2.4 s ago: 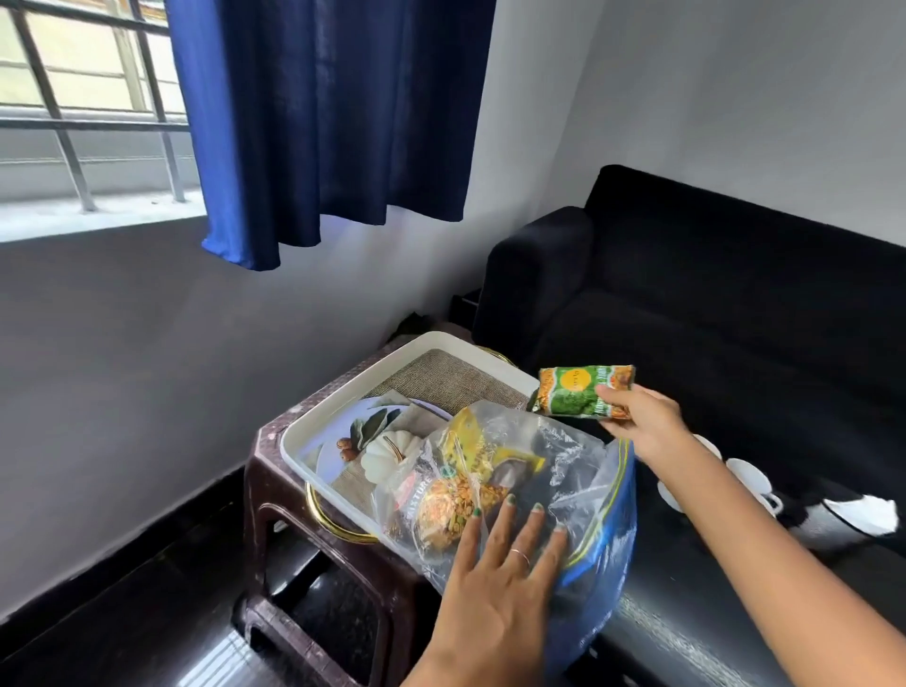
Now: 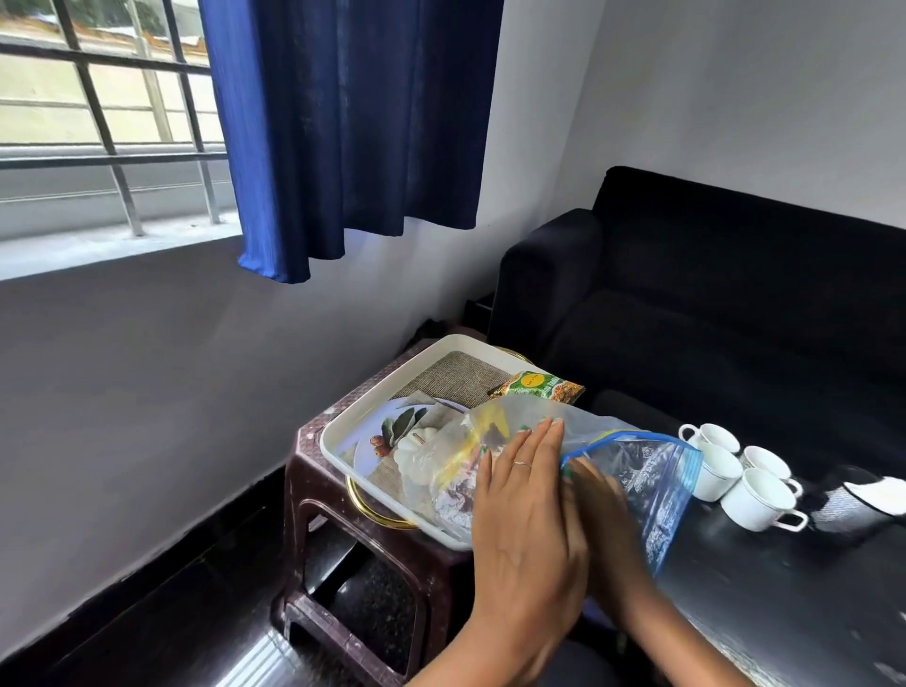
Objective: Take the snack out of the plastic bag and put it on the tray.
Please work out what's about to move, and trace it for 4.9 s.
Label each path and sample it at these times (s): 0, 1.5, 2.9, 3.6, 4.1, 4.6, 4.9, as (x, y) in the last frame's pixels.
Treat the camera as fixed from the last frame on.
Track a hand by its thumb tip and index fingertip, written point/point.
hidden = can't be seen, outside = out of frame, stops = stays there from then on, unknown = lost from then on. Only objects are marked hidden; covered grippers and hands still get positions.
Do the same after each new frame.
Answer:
clear zip bag with blue seal: (587, 467) (395, 419) (513, 485) (506, 485) (493, 460) (372, 423) (329, 397)
maroon and orange mixture packet: (457, 496) (519, 425) hidden hidden (544, 454) stops
yellow Zoff soya chunks packet: (474, 436) (474, 436) (427, 437) (482, 418) (606, 550) (676, 491) (516, 481)
left hand: (559, 468)/(555, 401) (287, 369)/(302, 334) (477, 455)/(492, 397) (468, 443)/(491, 393) (437, 434)/(455, 389) (260, 442)/(281, 416) (249, 451)/(258, 422)
right hand: (542, 484)/(536, 487) (535, 436)/(525, 397) (453, 459)/(463, 435) (469, 454)/(489, 434) (610, 597)/(595, 528) (651, 515)/(636, 501) (508, 497)/(520, 491)

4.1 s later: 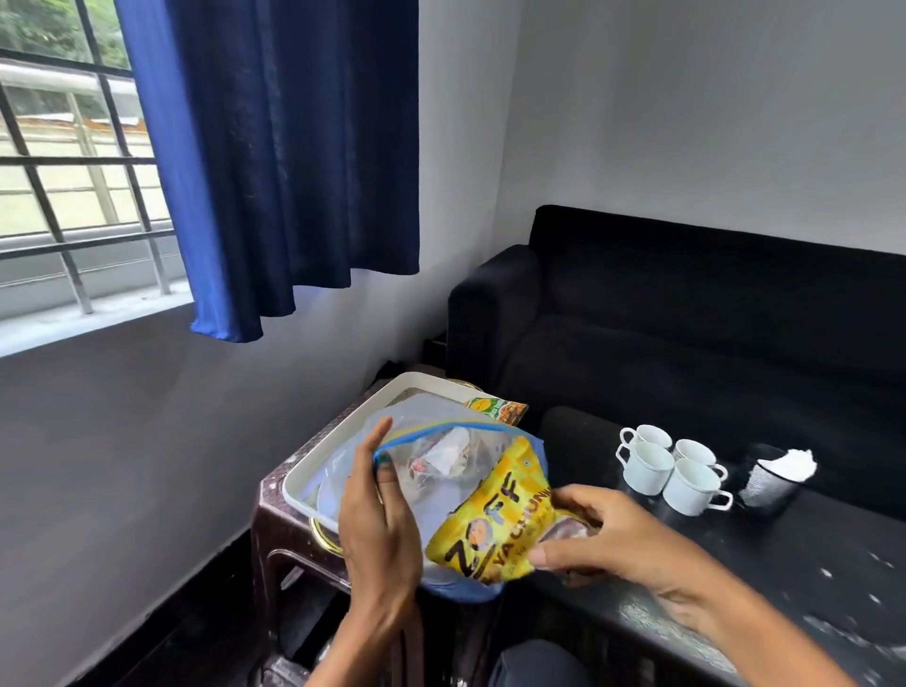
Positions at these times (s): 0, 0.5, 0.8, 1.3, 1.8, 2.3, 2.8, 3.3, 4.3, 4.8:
clear zip bag with blue seal: (432, 475) (326, 460) (285, 442) (298, 433) (360, 439) (354, 419) (399, 425) (365, 421) (393, 445) (453, 459)
yellow Zoff soya chunks packet: (503, 521) (556, 468) (454, 489) (408, 502) (401, 506) stops
left hand: (380, 459)/(393, 417) (221, 491)/(240, 463) (211, 501)/(218, 472) (220, 488)/(227, 461) (259, 454)/(277, 427) (427, 455)/(436, 421) (355, 432)/(313, 438) (394, 455)/(376, 427) (367, 476)/(361, 397) (466, 485)/(454, 411)
right hand: (529, 571)/(523, 520) (566, 501)/(560, 494) (457, 510)/(470, 504) (419, 480)/(445, 467) (445, 396)/(433, 392) (391, 408)/(407, 386) (461, 429)/(470, 393) (416, 523)/(391, 436) (393, 477)/(407, 406) (434, 510)/(431, 443)

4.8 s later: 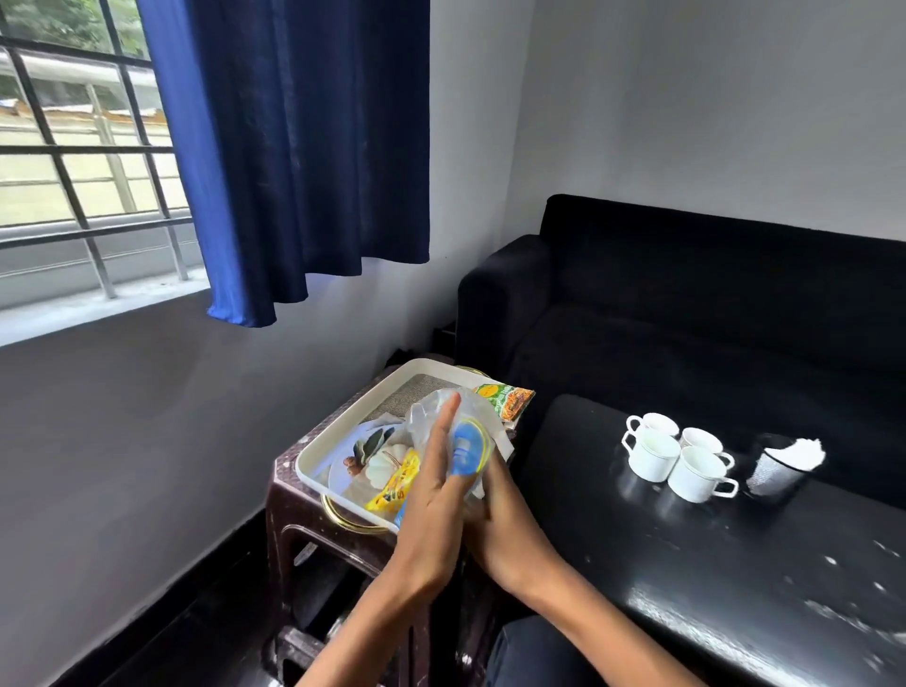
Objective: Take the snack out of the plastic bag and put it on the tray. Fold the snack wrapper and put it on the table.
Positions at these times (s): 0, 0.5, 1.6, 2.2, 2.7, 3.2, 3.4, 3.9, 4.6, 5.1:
clear zip bag with blue seal: (460, 436) (640, 490) outside outside outside outside outside hidden hidden hidden
yellow Zoff soya chunks packet: (395, 486) (395, 486) (395, 486) (395, 486) (395, 486) (395, 486) (395, 486) (395, 486) (428, 472) (445, 468)
left hand: (472, 461)/(461, 390) (679, 605)/(636, 475) outside outside outside outside outside (712, 638)/(693, 551) (431, 470)/(393, 430) (412, 466)/(413, 454)
right hand: (441, 485)/(439, 422) (625, 548)/(614, 479) outside outside outside outside outside (803, 655)/(763, 598) (453, 473)/(457, 437) (446, 477)/(452, 460)

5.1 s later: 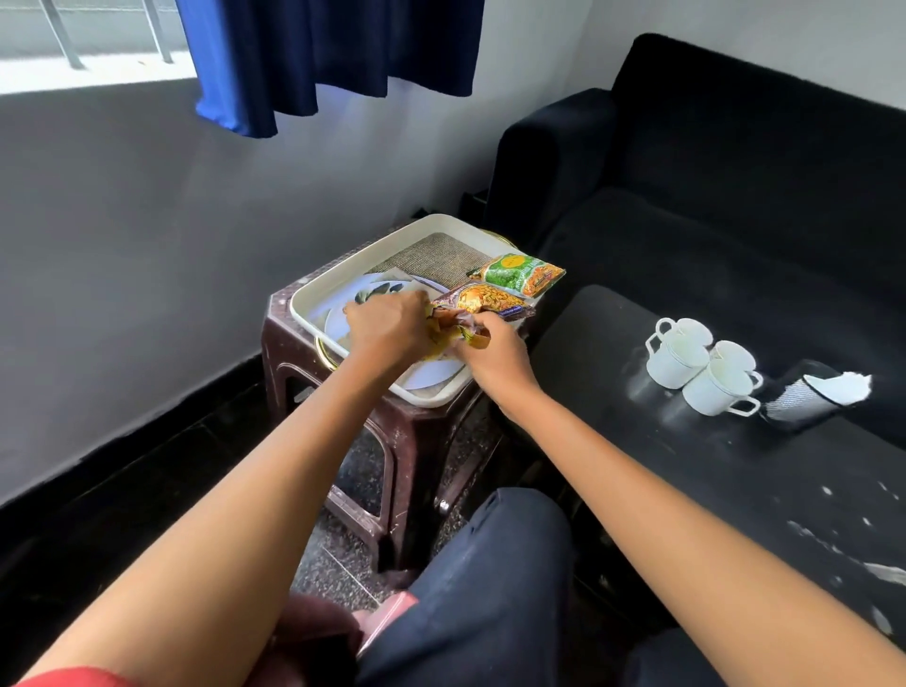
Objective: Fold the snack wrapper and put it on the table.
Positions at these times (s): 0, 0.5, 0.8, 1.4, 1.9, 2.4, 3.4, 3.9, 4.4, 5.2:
yellow Zoff soya chunks packet: (450, 333) (575, 388) (694, 561) outside outside outside outside outside outside outside
left hand: (414, 323)/(417, 310) (533, 342)/(567, 322) (663, 475)/(704, 470) (648, 675)/(674, 654) (700, 668)/(696, 658) (697, 679)/outside (653, 576)/(657, 585) (683, 608)/(692, 627) (657, 546)/(667, 558) (684, 591)/(686, 608)
right hand: (448, 340)/(458, 325) (586, 365)/(571, 382) (677, 497)/(649, 481) outside/(767, 660) outside/(775, 663) outside/(770, 668) outside/(890, 675) outside/(804, 686) outside outside

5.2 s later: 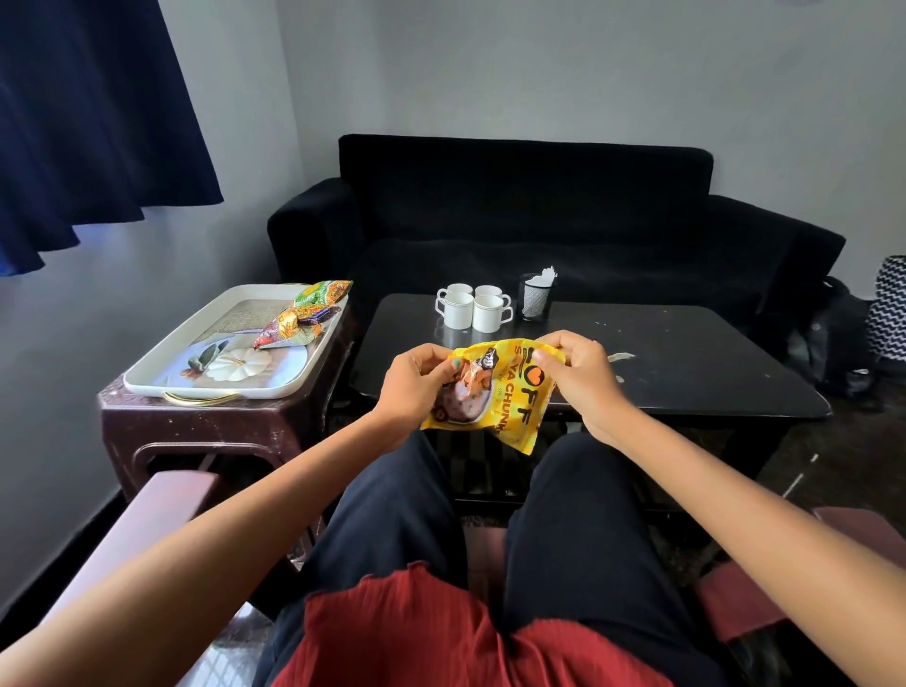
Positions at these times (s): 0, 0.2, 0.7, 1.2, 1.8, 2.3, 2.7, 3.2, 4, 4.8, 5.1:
yellow Zoff soya chunks packet: (491, 391) (491, 409) (513, 418) (510, 403) (482, 376) (474, 382) (460, 362) (484, 332) (495, 332) (502, 378) (489, 384)
left hand: (456, 358)/(462, 365) (464, 365)/(465, 369) (486, 373)/(492, 365) (464, 348)/(473, 363) (419, 340)/(434, 356) (432, 319)/(436, 351) (410, 323)/(427, 335) (474, 360)/(462, 353) (511, 412)/(479, 371) (509, 369)/(503, 375) (479, 355)/(477, 365)
right hand: (536, 350)/(529, 350) (505, 371)/(499, 353) (512, 359)/(507, 355) (531, 345)/(526, 348) (517, 359)/(517, 368) (509, 362)/(513, 364) (490, 388)/(485, 378) (527, 334)/(527, 333) (561, 289)/(546, 310) (507, 319)/(509, 310) (484, 370)/(490, 370)

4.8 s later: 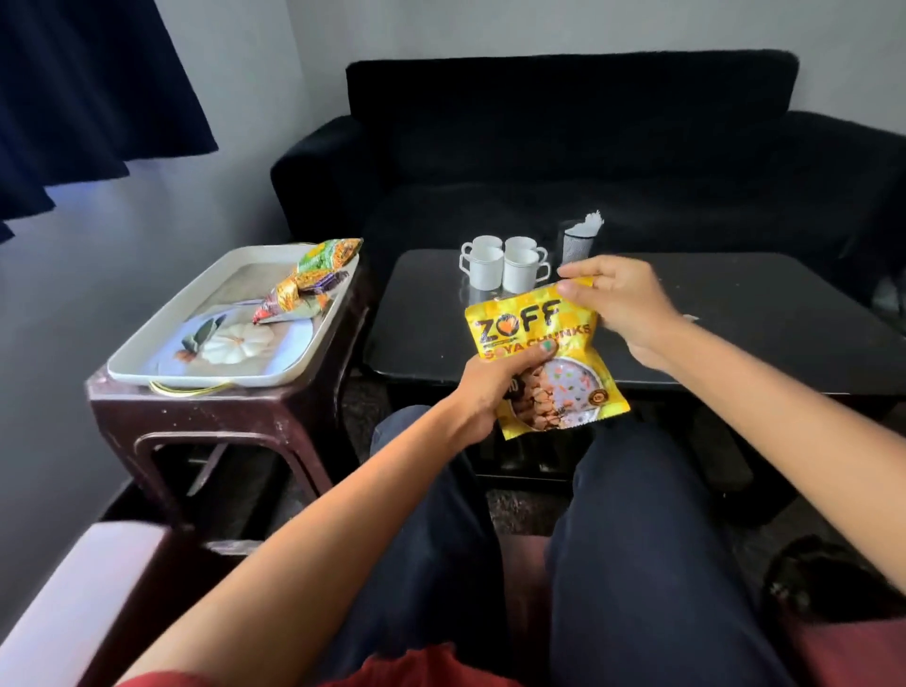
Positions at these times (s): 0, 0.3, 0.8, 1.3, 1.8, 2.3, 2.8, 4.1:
yellow Zoff soya chunks packet: (544, 360) (526, 363) (491, 342) (480, 330) (458, 309) stops
left hand: (555, 352)/(545, 356) (514, 331)/(512, 341) (480, 340)/(481, 327) (497, 363)/(477, 322) (472, 337)/(452, 298) (471, 327)/(431, 285) (446, 352)/(426, 332) (264, 277)/(288, 306)
right hand: (553, 289)/(555, 276) (521, 350)/(528, 348) (492, 336)/(511, 327) (493, 347)/(507, 320) (472, 322)/(482, 299) (476, 318)/(500, 301) (472, 373)/(473, 356) (284, 298)/(291, 273)

